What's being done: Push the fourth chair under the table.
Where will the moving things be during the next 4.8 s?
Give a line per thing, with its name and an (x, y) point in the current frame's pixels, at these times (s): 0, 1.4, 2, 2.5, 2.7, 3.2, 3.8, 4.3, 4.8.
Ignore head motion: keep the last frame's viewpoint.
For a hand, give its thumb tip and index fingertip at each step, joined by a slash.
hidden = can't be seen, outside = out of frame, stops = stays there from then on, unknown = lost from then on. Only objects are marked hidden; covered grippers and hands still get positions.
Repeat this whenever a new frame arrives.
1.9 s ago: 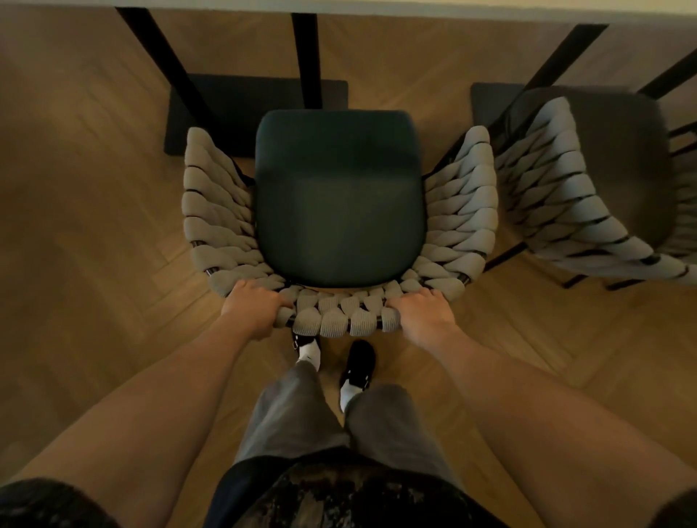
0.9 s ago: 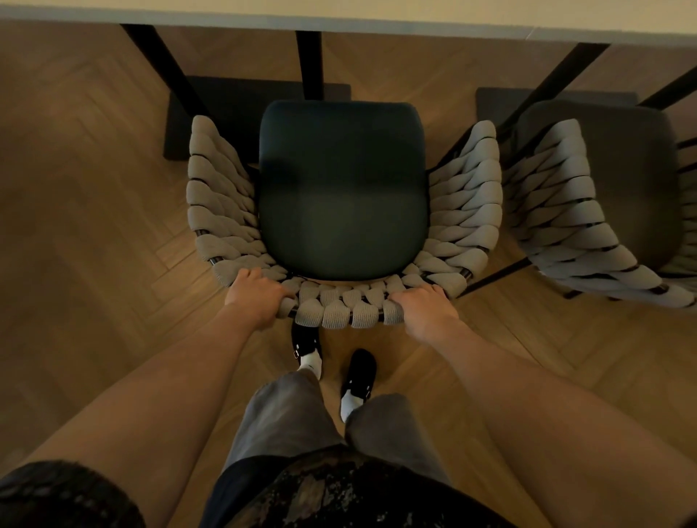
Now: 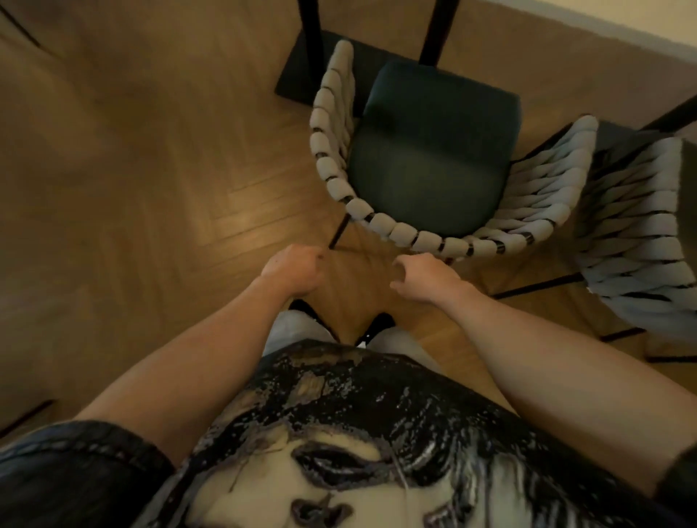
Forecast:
left hand: (320, 268)/(324, 255) outside outside outside outside outside outside outside outside
right hand: (389, 282)/(395, 262) outside outside outside outside outside outside outside outside

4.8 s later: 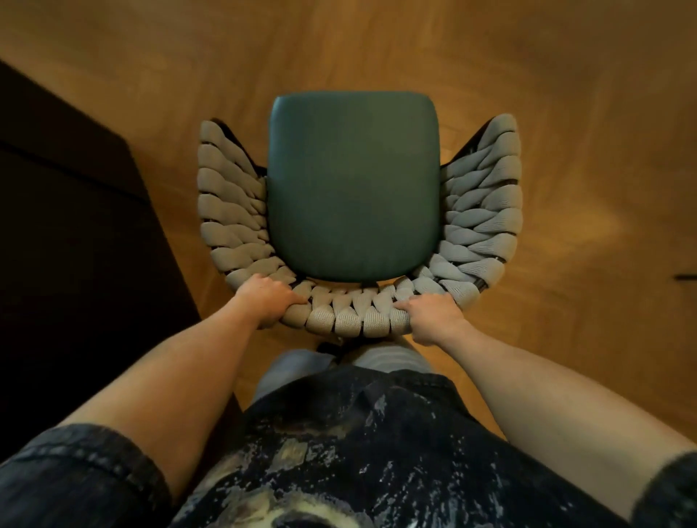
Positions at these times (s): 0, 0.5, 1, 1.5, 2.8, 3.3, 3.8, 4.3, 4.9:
green-seat chair with woven back: (356, 209) (382, 199) (399, 224) (400, 235) (515, 197) (621, 153) outside outside outside
left hand: (281, 305)/(309, 294) (268, 259)/(301, 258) (268, 218)/(294, 234) (264, 205)/(308, 186) (425, 158)/(421, 135) (552, 107)/(543, 89) (666, 60)/(648, 42) outside outside
right hand: (415, 322)/(391, 301) (377, 326)/(370, 300) (330, 332)/(336, 305) (306, 335)/(332, 307) (477, 279)/(472, 295) (603, 228)/(591, 241) outside outside outside

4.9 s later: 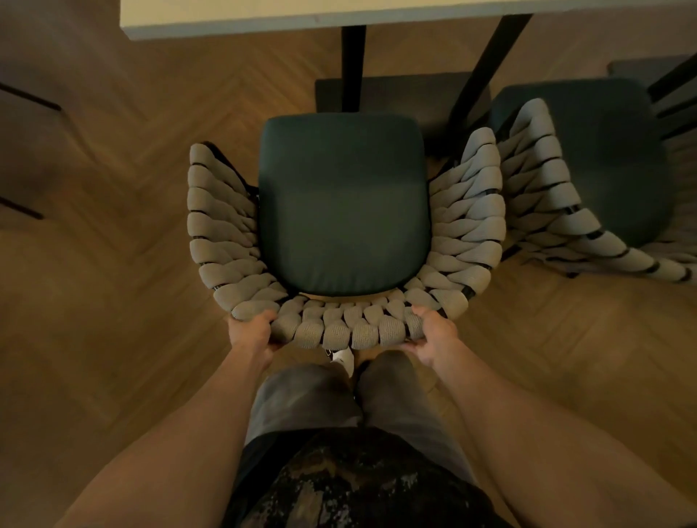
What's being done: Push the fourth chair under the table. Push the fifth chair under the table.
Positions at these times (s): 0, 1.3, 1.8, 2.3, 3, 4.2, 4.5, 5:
green-seat chair with woven back: (345, 226) (345, 198) (345, 194) (345, 194) (345, 194) hidden hidden hidden
left hand: (278, 314)/(251, 303) (271, 295)/(268, 294) (267, 358)/(267, 357) (152, 399)/(153, 402) outside outside outside outside
right hand: (405, 310)/(417, 314) (414, 286)/(417, 293) (365, 340)/(367, 343) (249, 354)/(255, 352) (34, 277)/(39, 278) outside outside outside

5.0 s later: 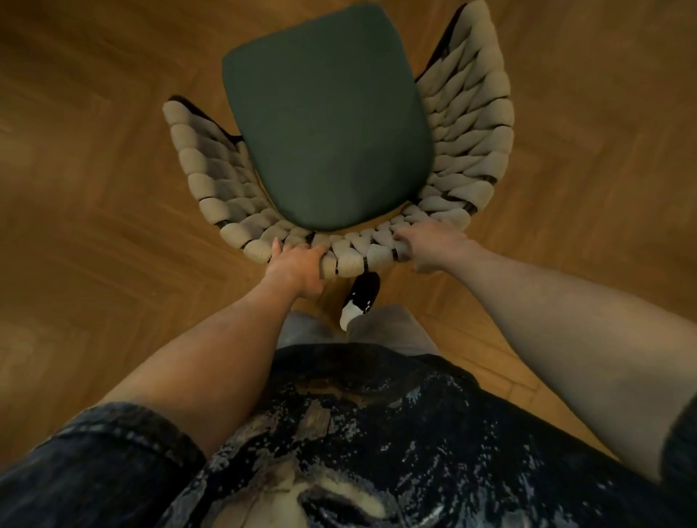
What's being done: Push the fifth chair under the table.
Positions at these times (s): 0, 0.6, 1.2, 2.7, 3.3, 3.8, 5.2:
green-seat chair with woven back: (340, 142) (339, 145) (375, 152) (444, 241) (431, 267) (423, 268) (445, 333)
left hand: (321, 283)/(325, 249) (311, 275)/(328, 246) (264, 229)/(300, 221) (362, 102)/(371, 148) (440, 99)/(427, 141) (483, 102)/(462, 141) (523, 221)/(534, 220)
right hand: (413, 262)/(396, 238) (438, 235)/(409, 225) (393, 276)/(378, 251) (310, 231)/(335, 225) (334, 172)/(352, 181) (358, 133)/(378, 151) (388, 265)/(381, 268)

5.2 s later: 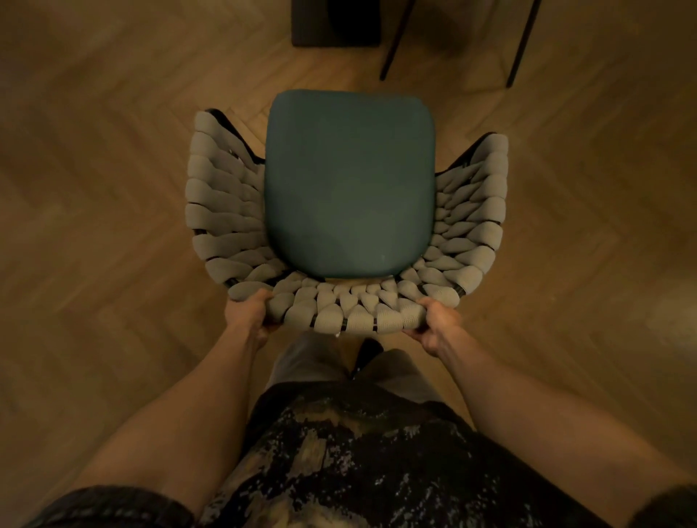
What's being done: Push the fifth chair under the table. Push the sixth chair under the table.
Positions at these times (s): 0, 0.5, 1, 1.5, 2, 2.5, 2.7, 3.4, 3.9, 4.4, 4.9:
green-seat chair with woven back: (348, 207) (346, 145) (347, 110) (348, 107) (350, 101) (351, 79) (351, 79) (351, 79) (351, 79) hidden hidden
left hand: (273, 294)/(256, 289) (280, 195)/(261, 197) (286, 142)/(269, 145) (290, 137)/(276, 138) (289, 131)/(285, 143) (267, 161)/(270, 161) (243, 169)/(245, 170) (67, 198)/(70, 202) outside outside outside
right hand: (416, 303)/(419, 301) (415, 198)/(419, 201) (417, 144)/(419, 150) (418, 138)/(420, 145) (425, 127)/(425, 140) (380, 143)/(382, 154) (341, 151)/(348, 160) (139, 121)/(149, 121) (7, 48)/(19, 51) outside outside

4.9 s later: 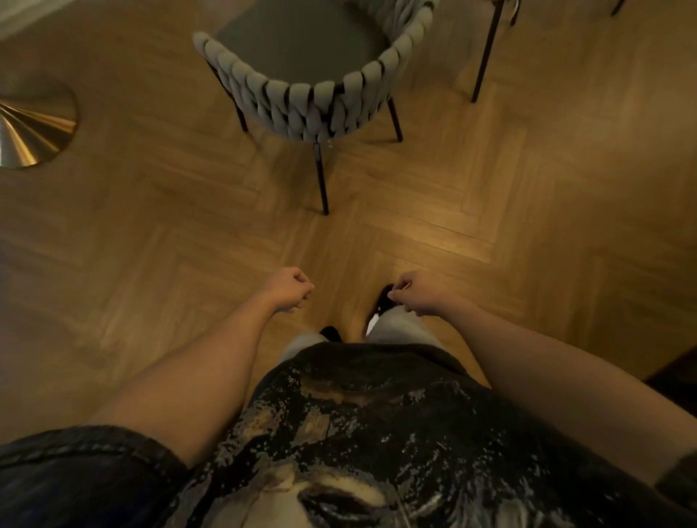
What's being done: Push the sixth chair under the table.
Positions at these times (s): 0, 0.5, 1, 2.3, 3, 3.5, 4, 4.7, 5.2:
gray-seat chair with woven back: (310, 63) (310, 63) (310, 63) (314, 110) (340, 120) (373, 132) (398, 143) (416, 170) (416, 183)
left hand: (310, 284)/(310, 288) (332, 180)/(333, 183) (325, 85)/(325, 91) (335, 116)/(337, 103) (264, 115)/(290, 112) (261, 89)/(289, 96) (274, 40)/(298, 59) outside/(343, 20) outside/(387, 0)
right hand: (389, 292)/(394, 295) (404, 176)/(409, 178) (384, 86)/(388, 87) (414, 52)/(392, 59) (377, 114)/(361, 109) (356, 135)/(351, 124) (322, 120)/(331, 111) (312, 77)/(334, 76) (322, 39)/(345, 50)

